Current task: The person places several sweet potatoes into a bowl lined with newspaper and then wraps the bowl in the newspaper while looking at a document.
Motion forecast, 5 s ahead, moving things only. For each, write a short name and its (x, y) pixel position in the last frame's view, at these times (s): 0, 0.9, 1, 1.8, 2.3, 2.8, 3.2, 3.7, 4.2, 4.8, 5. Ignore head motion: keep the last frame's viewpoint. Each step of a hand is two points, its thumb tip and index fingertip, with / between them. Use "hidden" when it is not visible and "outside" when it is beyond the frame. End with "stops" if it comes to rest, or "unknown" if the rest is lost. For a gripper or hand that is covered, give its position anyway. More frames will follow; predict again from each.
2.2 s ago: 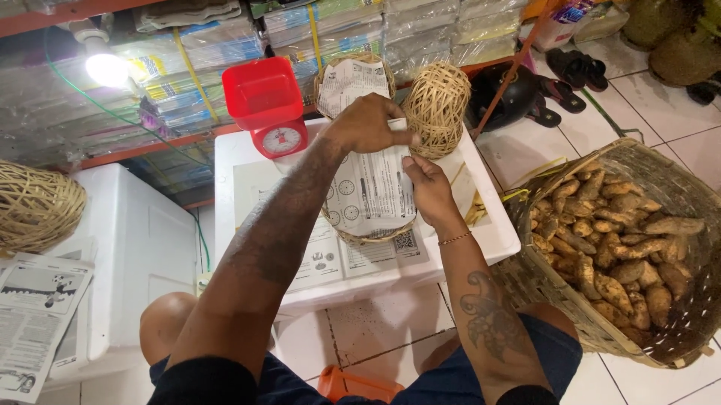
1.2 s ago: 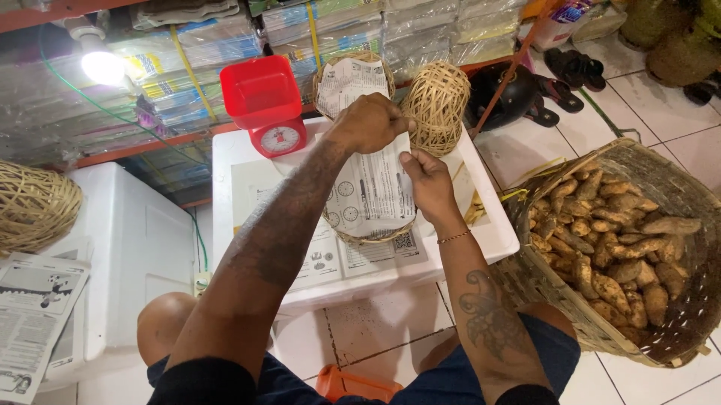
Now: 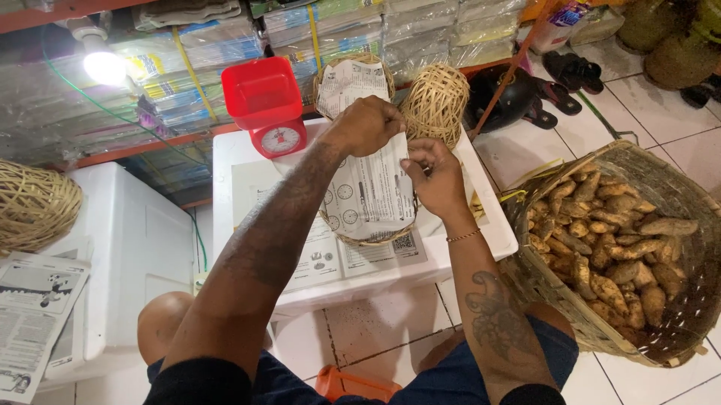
left hand: (403, 125)/(405, 128) (394, 143)/(403, 139) (395, 140)/(403, 135) (397, 141)/(399, 135) (396, 147)/(401, 147) (389, 132)/(392, 116) (334, 165)/(316, 146) (334, 168)/(329, 151) (346, 175)/(334, 155) (336, 172)/(329, 160) (333, 174)/(327, 163)
right hand: (407, 161)/(412, 144) (401, 157)/(401, 143) (402, 160)/(404, 143) (407, 154)/(406, 142) (399, 155)/(399, 153) (404, 153)/(400, 158) (407, 152)/(406, 135) (354, 143)/(345, 131) (341, 144)/(334, 142) (343, 155)/(338, 156) (348, 152)/(334, 156)

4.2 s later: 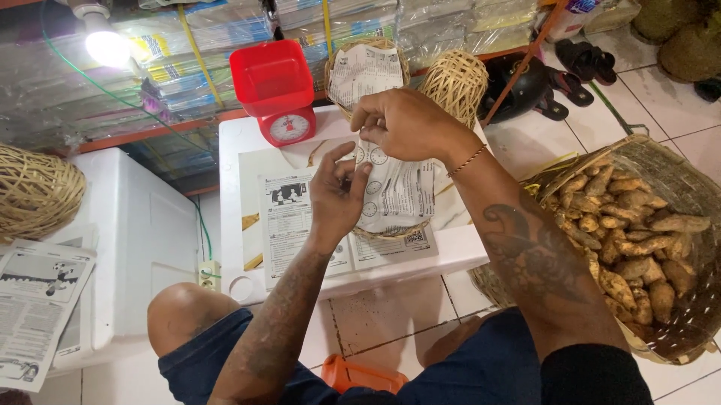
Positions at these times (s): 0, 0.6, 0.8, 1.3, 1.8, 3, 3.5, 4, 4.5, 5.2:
left hand: (367, 169)/(354, 147) (356, 166)/(349, 153) (353, 168)/(348, 156) (363, 169)/(352, 149) (357, 165)/(356, 161) (358, 167)/(357, 167) (358, 168)/(357, 167) (351, 165)/(348, 167) (358, 156)/(353, 153) (371, 158)/(380, 140)
right hand: (365, 137)/(357, 135) (367, 148)/(361, 150) (372, 145)/(357, 149) (366, 158)/(355, 154) (370, 150)/(354, 150) (377, 149)/(370, 150) (362, 132)/(361, 137) (393, 204)/(390, 177) (418, 148)/(419, 127) (417, 154)/(407, 132)

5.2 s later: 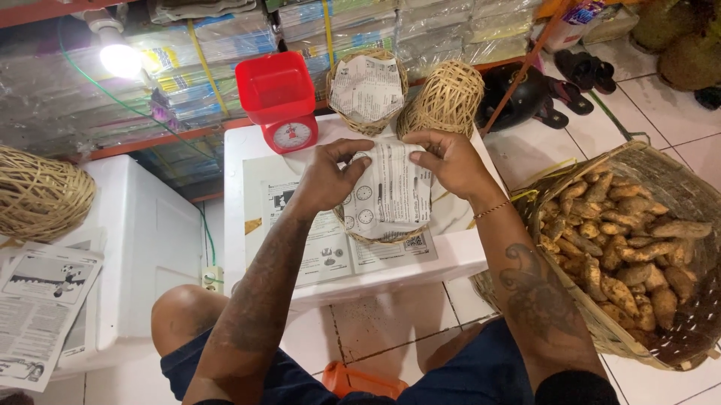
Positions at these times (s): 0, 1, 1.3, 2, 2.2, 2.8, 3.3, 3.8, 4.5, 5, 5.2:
left hand: (368, 162)/(376, 144) (370, 155)/(372, 146) (361, 158)/(365, 154) (383, 201)/(385, 183) (377, 199)/(385, 178) (377, 203)/(370, 176) (352, 213)/(351, 217) (348, 212)/(348, 224) (357, 211)/(339, 220) (381, 215)/(377, 182) (378, 219)/(374, 178)
right hand: (412, 159)/(402, 138) (406, 147)/(399, 138) (395, 153)/(396, 147) (394, 158)/(398, 141) (414, 182)/(421, 173) (427, 205)/(426, 193) (429, 207)/(430, 185) (428, 211)/(427, 190) (423, 211)/(419, 199) (399, 208)/(393, 181) (400, 213)/(395, 180)

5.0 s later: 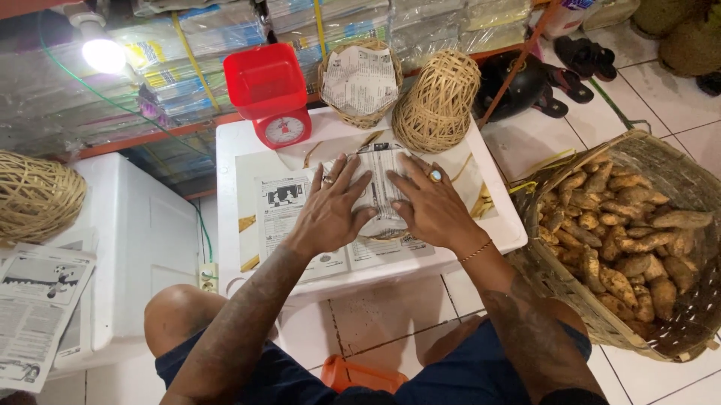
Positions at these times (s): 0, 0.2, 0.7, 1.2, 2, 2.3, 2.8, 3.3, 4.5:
left hand: (374, 211)/(370, 176) (372, 215)/(367, 172) (377, 233)/(368, 173) (373, 217)/(367, 177) (349, 210)/(345, 184) (348, 207)/(341, 173) (343, 201)/(334, 165) (354, 213)/(334, 168) (357, 207)/(338, 169)
right hand: (394, 203)/(387, 176) (395, 208)/(389, 175) (404, 207)/(397, 180) (396, 210)/(396, 172) (407, 198)/(405, 184) (410, 194)/(416, 189) (401, 149)/(411, 145) (404, 141)/(404, 128) (433, 163)/(442, 170)

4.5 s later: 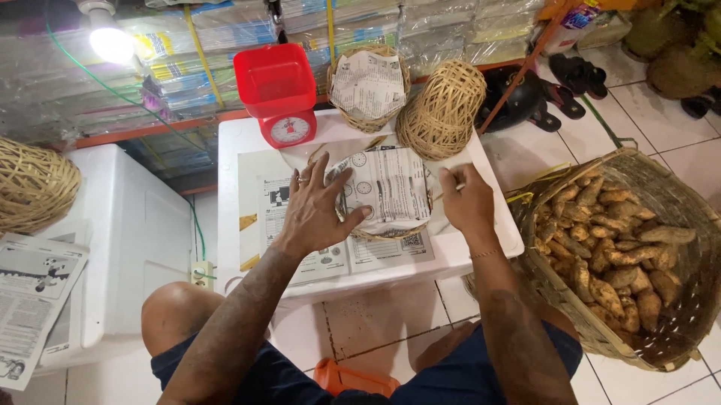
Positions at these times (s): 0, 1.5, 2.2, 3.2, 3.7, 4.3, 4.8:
small woven bamboo basket: (385, 194) (380, 191) (371, 199) (347, 185) (327, 193) stops
newspaper sheet with clock drawings: (385, 189) (383, 182) (377, 201) (371, 199) (375, 200) (374, 210) (376, 229)
left hand: (369, 211)/(350, 172) (357, 171)/(342, 179) (380, 227)/(381, 234) (366, 229)/(361, 219) (354, 233)/(338, 202) (313, 208)/(310, 189) (329, 216)/(328, 205)
right hand: (442, 171)/(449, 178) (423, 187)/(421, 192) (370, 154)/(373, 155) (402, 224)/(401, 217) (426, 240)/(425, 216) (432, 260)/(420, 255) (433, 282)/(423, 280)

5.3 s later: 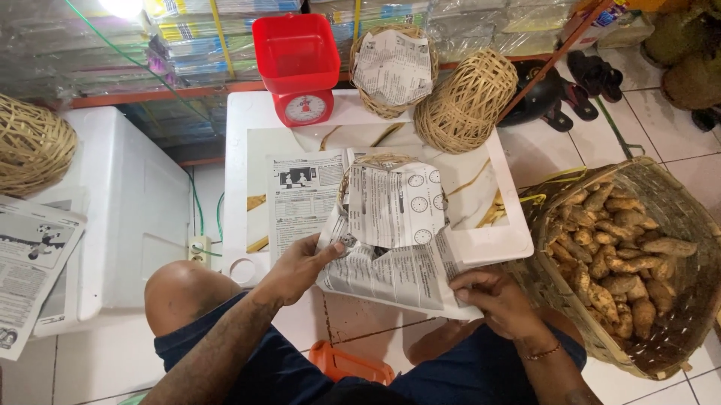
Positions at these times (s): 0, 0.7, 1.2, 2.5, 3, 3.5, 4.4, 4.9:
small woven bamboo basket: (393, 201) (393, 201) (393, 201) (393, 201) (393, 201) (393, 201) (404, 189) (434, 189)
newspaper sheet with clock drawings: (393, 237) (392, 242) (409, 240) (410, 208) (413, 194) (416, 212) (396, 211) (402, 215)
left hand: (343, 244)/(348, 247) (303, 229)/(333, 226) (346, 226)/(359, 218) (351, 216)/(355, 207) (350, 220)/(350, 168) (393, 257)/(335, 183) (394, 241)/(343, 180) (382, 236)/(354, 174)
right hand: (458, 296)/(453, 286) (465, 311)/(466, 280) (511, 252)/(501, 243) (481, 227)/(478, 223) (497, 205)/(502, 194) (568, 261)/(505, 247) (415, 232)/(404, 241) (399, 240)/(389, 230)

